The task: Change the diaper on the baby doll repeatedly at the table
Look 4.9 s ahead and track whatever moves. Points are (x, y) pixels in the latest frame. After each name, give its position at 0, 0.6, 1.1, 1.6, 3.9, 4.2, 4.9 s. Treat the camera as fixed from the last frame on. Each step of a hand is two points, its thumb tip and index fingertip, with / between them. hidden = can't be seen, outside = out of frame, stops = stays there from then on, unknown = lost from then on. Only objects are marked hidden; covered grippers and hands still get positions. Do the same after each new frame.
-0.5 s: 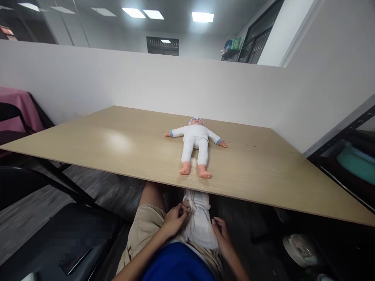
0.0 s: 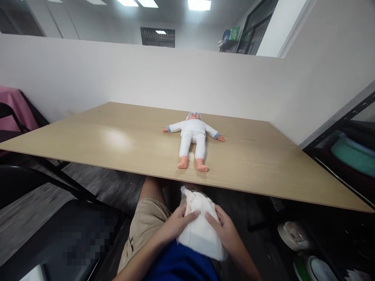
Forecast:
baby doll in white outfit: (193, 131) (193, 131) (193, 131) (193, 131) hidden (188, 123) (193, 128)
white disposable diaper: (201, 222) (195, 204) (194, 208) (189, 194) hidden hidden (190, 149)
left hand: (201, 211)/(202, 209) (192, 210)/(193, 195) (190, 212)/(191, 198) (175, 192)/(177, 188) unknown
right hand: (206, 212)/(205, 211) (200, 209)/(201, 203) (198, 188)/(199, 173) (186, 182)/(185, 169) unknown

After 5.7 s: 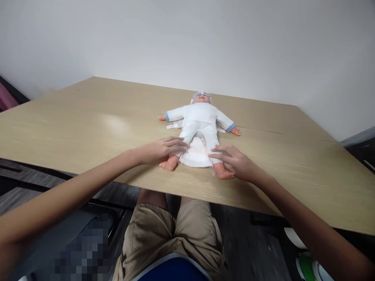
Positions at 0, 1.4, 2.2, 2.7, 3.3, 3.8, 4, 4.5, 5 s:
white disposable diaper: (196, 151) (200, 132) (200, 136) (200, 135) stops
left hand: (171, 155)/(187, 154) (195, 113)/(191, 116) (221, 128)/(217, 123) (217, 133)/(216, 123) (217, 132)/(216, 123) (186, 123)/(193, 116) (176, 129)/(176, 126) (178, 121)/(168, 127) (189, 108)/(189, 120)
right hand: (226, 158)/(210, 157) (211, 115)/(213, 124) (222, 135)/(227, 137) (226, 126)/(230, 134) (214, 123)/(214, 123) (213, 131)/(208, 120) (205, 121)/(203, 118) (186, 125)/(186, 122) (187, 119)/(185, 112)

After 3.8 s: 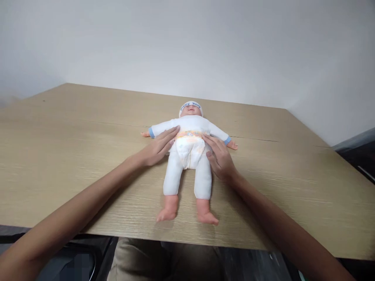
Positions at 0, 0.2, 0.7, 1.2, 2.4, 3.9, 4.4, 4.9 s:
left hand: (174, 142)/(182, 131) (163, 146)/(164, 142) (164, 138)/(154, 146) (177, 123)/(178, 136) (183, 173)/(182, 175) (185, 162)/(179, 158) (183, 159)/(175, 151) (183, 153)/(181, 156)
right hand: (207, 150)/(200, 136) (197, 140)/(194, 136) (175, 141)/(175, 137) (176, 136)/(173, 126) (196, 179)/(195, 181) (195, 166)/(202, 160) (200, 162)/(204, 162) (198, 162)/(200, 163)

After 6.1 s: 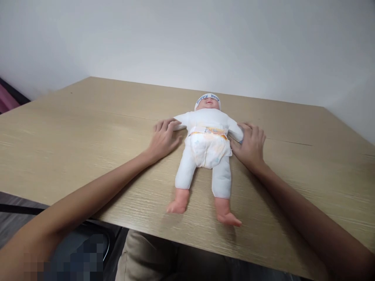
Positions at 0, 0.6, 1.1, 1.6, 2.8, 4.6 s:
baby doll in white outfit: (207, 136) (209, 138) outside outside outside outside
white disposable diaper: (208, 148) (210, 151) outside outside outside hidden
left hand: (182, 136)/(180, 125) (185, 128)/(183, 120) (191, 242)/(175, 208) outside outside outside
right hand: (232, 138)/(237, 126) (228, 132)/(229, 126) (259, 190)/(248, 166) outside/(202, 277) outside unknown

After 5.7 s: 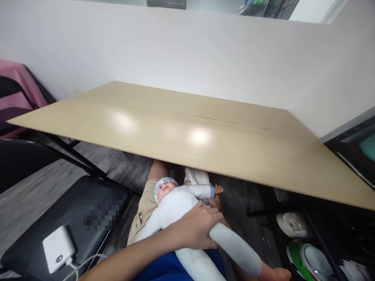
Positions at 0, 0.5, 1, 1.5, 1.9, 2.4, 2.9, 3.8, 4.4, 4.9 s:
baby doll in white outfit: (187, 221) (187, 222) (186, 221) (183, 226) (178, 239) (197, 246) (210, 191) (205, 145) (206, 123) (205, 122)
left hand: (221, 248)/(226, 228) (219, 248)/(224, 229) (223, 254)/(227, 231) (221, 266)/(222, 232) (146, 219)/(143, 208) (159, 217)/(161, 192) (183, 158)/(180, 153) (187, 129)/(179, 128) (190, 113)/(184, 110) (184, 113)/(183, 109)

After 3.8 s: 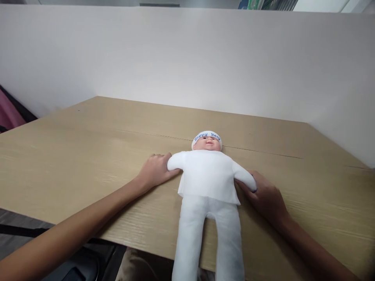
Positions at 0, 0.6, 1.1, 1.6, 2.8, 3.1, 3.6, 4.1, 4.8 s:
baby doll in white outfit: (209, 194) (207, 151) (206, 150) (205, 147) (206, 158) stops
white disposable diaper: (202, 273) (202, 273) (202, 273) (202, 273) outside outside outside outside (199, 269)
left hand: (181, 168)/(169, 165) (185, 139)/(177, 133) (177, 139)/(175, 133) (171, 141)/(168, 131) unknown
right hand: (239, 179)/(243, 177) (226, 143)/(231, 144) (229, 147)/(231, 144) (233, 151)/(239, 142) outside unknown

